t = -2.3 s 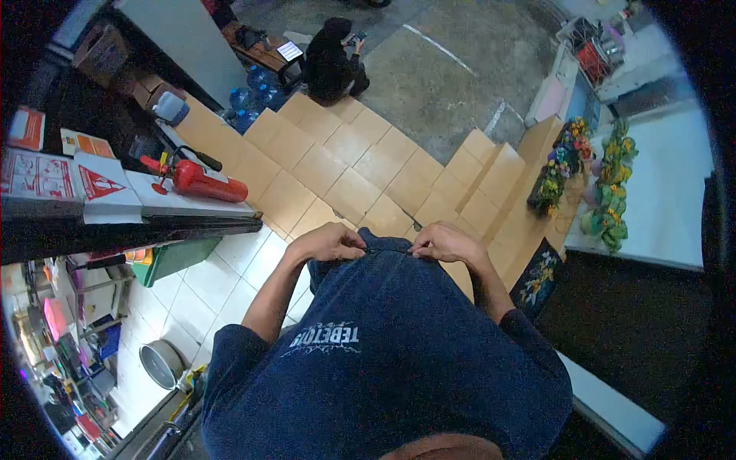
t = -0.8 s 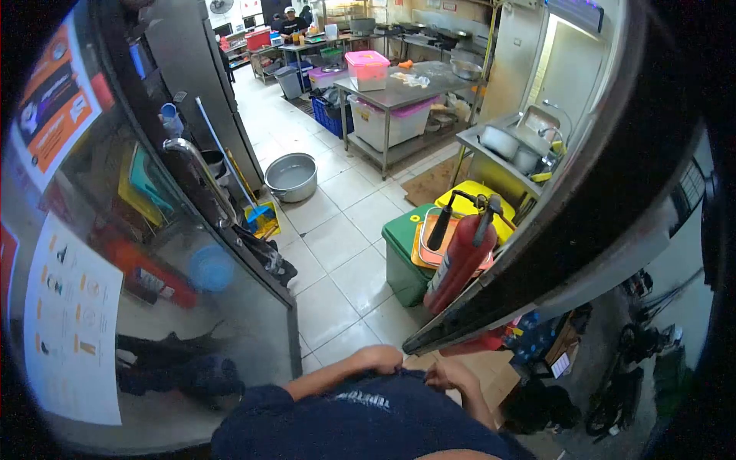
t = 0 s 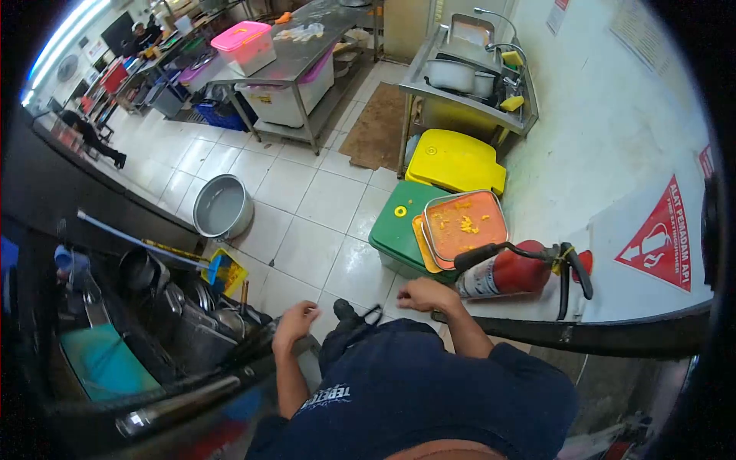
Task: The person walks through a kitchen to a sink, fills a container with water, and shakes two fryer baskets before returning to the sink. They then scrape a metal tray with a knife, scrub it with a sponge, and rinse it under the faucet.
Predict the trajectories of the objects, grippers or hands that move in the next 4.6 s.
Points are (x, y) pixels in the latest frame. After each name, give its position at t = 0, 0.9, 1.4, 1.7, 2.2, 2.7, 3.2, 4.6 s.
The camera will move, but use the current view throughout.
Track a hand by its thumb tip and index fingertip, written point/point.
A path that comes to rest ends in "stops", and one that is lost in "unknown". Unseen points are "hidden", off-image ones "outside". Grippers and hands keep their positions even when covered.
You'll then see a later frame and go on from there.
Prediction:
chrome gooseneck faucet: (514, 47) (514, 47) (514, 47) (514, 47) (514, 47) (524, 67) (509, 47) (520, 91)
left hand: (318, 312)/(313, 308) (128, 192)/(123, 193) (190, 68)/(184, 69) (217, 31)/(208, 34) (268, 13)/(260, 13) outside outside (363, 4)/(362, 3)
right hand: (403, 306)/(403, 299) (386, 50)/(404, 44) (382, 39)/(410, 42) (363, 29)/(383, 33) (426, 26)/(435, 29) (517, 81)/(518, 94) (506, 45)/(509, 50) (512, 85)/(513, 95)

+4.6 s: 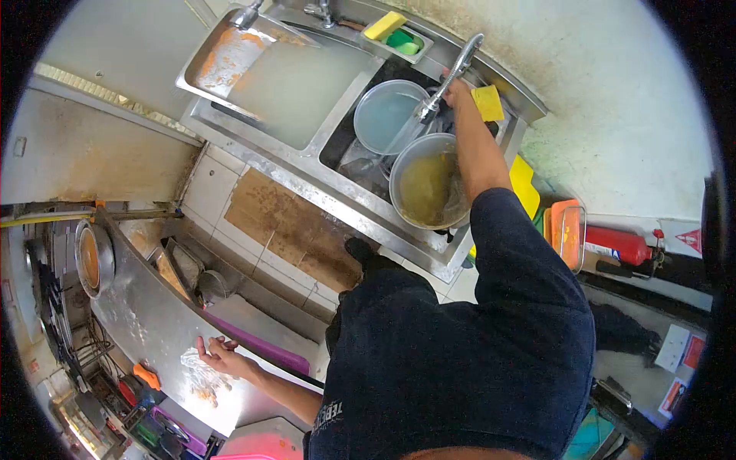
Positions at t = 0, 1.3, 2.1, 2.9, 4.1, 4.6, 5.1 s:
chrome gooseneck faucet: (458, 67) (449, 81) hidden hidden hidden hidden hidden
left hand: (209, 341)/(200, 339) (257, 409)/(251, 407) outside (394, 451)/(394, 448) outside outside (164, 432)/(166, 431)
right hand: (445, 71)/(448, 77) (501, 53)/(505, 52) (359, 455)/(358, 445) outside outside (223, 451)/(223, 452) (155, 418)/(158, 419)

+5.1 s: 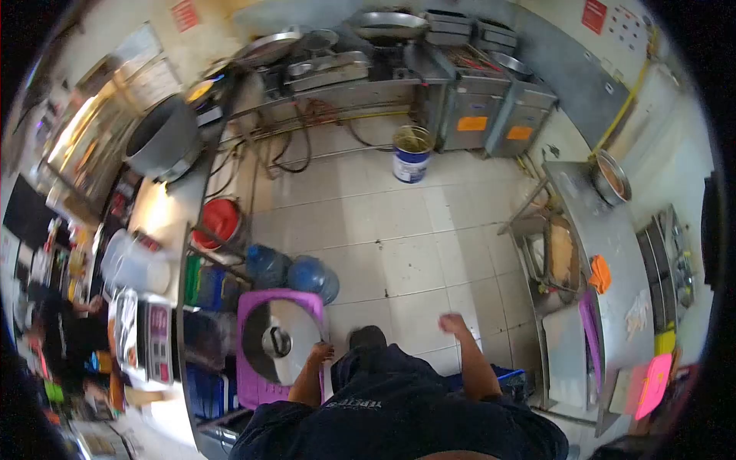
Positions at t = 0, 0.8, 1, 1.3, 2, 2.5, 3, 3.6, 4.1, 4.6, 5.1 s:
wire fryer basket with red handle: (462, 60) (462, 60) (462, 60) (462, 60) (456, 47) (455, 52) (457, 49) (459, 46) (459, 42) (460, 38) (481, 31)
wire fryer basket with red handle: (480, 60) (480, 60) (480, 60) (480, 60) (473, 48) (477, 43) (477, 42) (476, 43) (474, 43) (474, 41) (493, 34)
left hand: (331, 343)/(334, 346) (411, 157)/(409, 160) (440, 135)/(439, 137) (467, 91)/(466, 90) (485, 59)/(485, 56) (488, 76)/(487, 73) (486, 74)/(485, 71) (487, 72)/(487, 68) (485, 69)/(485, 66) (484, 64)/(485, 61) (507, 56)/(507, 55)
right hand: (439, 317)/(440, 323) (482, 253)/(483, 253) (501, 206)/(501, 205) (506, 55)/(507, 57) (492, 61)/(500, 60) (492, 58)/(499, 55) (491, 62)/(498, 59) (492, 67)/(499, 65) (491, 72)/(498, 71) (492, 71)/(499, 72) (513, 70)/(519, 74)

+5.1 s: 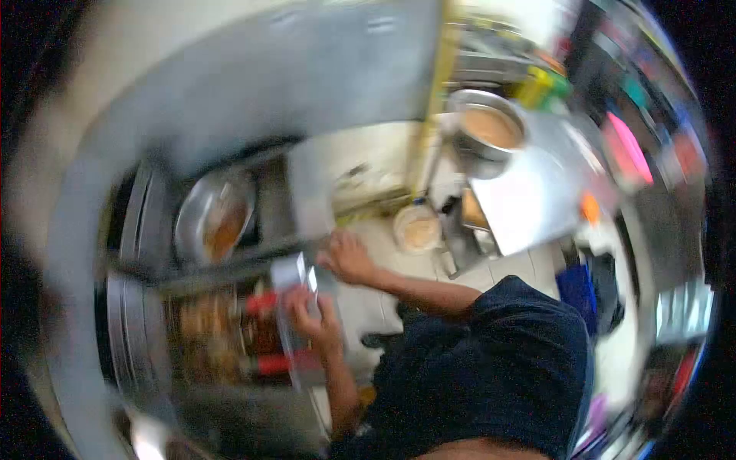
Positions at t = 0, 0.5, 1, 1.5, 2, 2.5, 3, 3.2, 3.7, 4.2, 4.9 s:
left hand: (321, 297)/(314, 293) (519, 257)/(517, 251) (568, 321)/(562, 316) (581, 308)/(577, 307) (620, 308)/(617, 308) (626, 315)/(624, 317) (656, 278)/(653, 280) (653, 265)/(651, 269) (643, 244)/(642, 248) (630, 205)/(629, 207) (603, 133)/(603, 136)
right hand: (323, 265)/(328, 246) (514, 296)/(514, 293) (633, 338)/(631, 339) (582, 398)/(580, 400) (606, 418)/(606, 418) (651, 396)/(649, 396) (651, 346)/(648, 347) (656, 318)/(654, 319) (654, 250)/(654, 252) (637, 204)/(637, 204) (608, 150)/(608, 151)

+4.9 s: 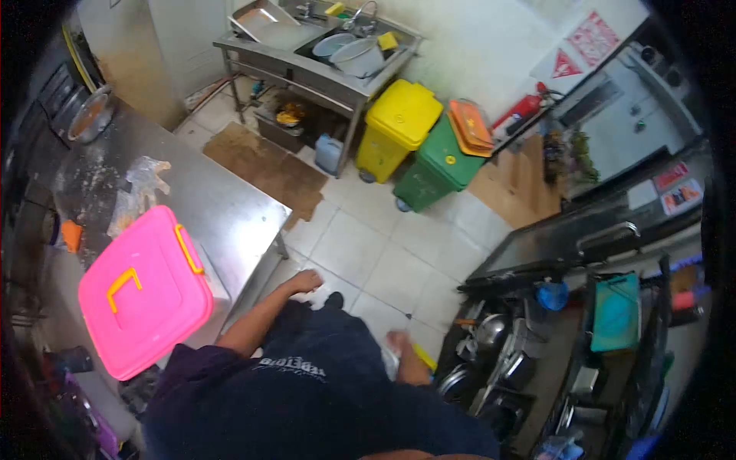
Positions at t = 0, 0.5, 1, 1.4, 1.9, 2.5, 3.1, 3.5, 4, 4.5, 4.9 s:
deep rectangular metal tray: (268, 24) (268, 24) (268, 24) (268, 24) (268, 24) (261, 22) (258, 5) outside outside outside (270, 18)
left hand: (321, 280)/(316, 284) (313, 177)/(314, 181) (274, 110)/(276, 114) (257, 65)/(258, 69) (233, 27)/(228, 26) (240, 7)/(245, 5) outside outside outside outside (233, 14)/(236, 14)
right hand: (387, 336)/(387, 338) (360, 136)/(359, 142) (315, 79)/(315, 82) (302, 35)/(301, 36) (288, 44)/(292, 50) (292, 68)/(294, 74) (268, 54)/(267, 59) (263, 42)/(264, 46) (269, 28)/(269, 28) (289, 27)/(290, 30) (312, 42)/(316, 46)

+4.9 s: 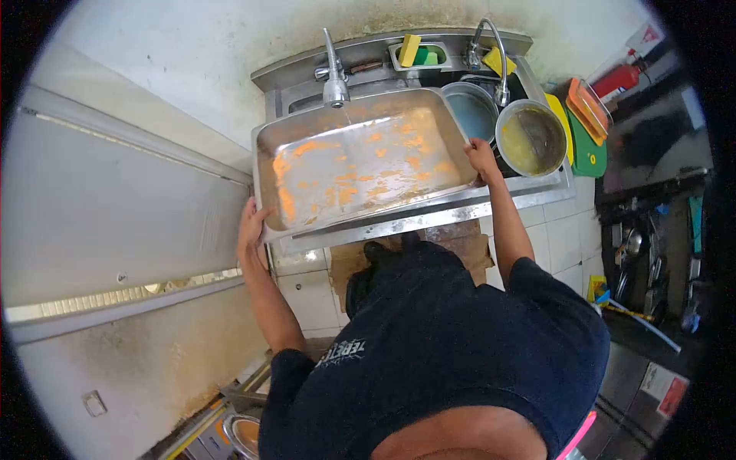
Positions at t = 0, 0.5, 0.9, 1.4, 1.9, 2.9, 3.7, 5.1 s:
knife with wooden handle: (355, 69) (355, 69) (355, 69) (354, 68) (365, 74) (410, 141) (414, 150) (388, 174)
left hand: (268, 207)/(265, 195) (284, 201)/(278, 202) (286, 197)/(277, 197) (287, 204)/(273, 203) (286, 204)/(273, 205) (284, 196)/(275, 200) (284, 192)/(275, 197) (292, 189)/(283, 194)
right hand: (462, 147)/(464, 146) (467, 148)/(473, 144) (422, 114)/(422, 109) (368, 72)/(366, 67) (371, 72)/(375, 73) (418, 152)/(422, 150) (422, 162)/(424, 157) (396, 171)/(407, 170)

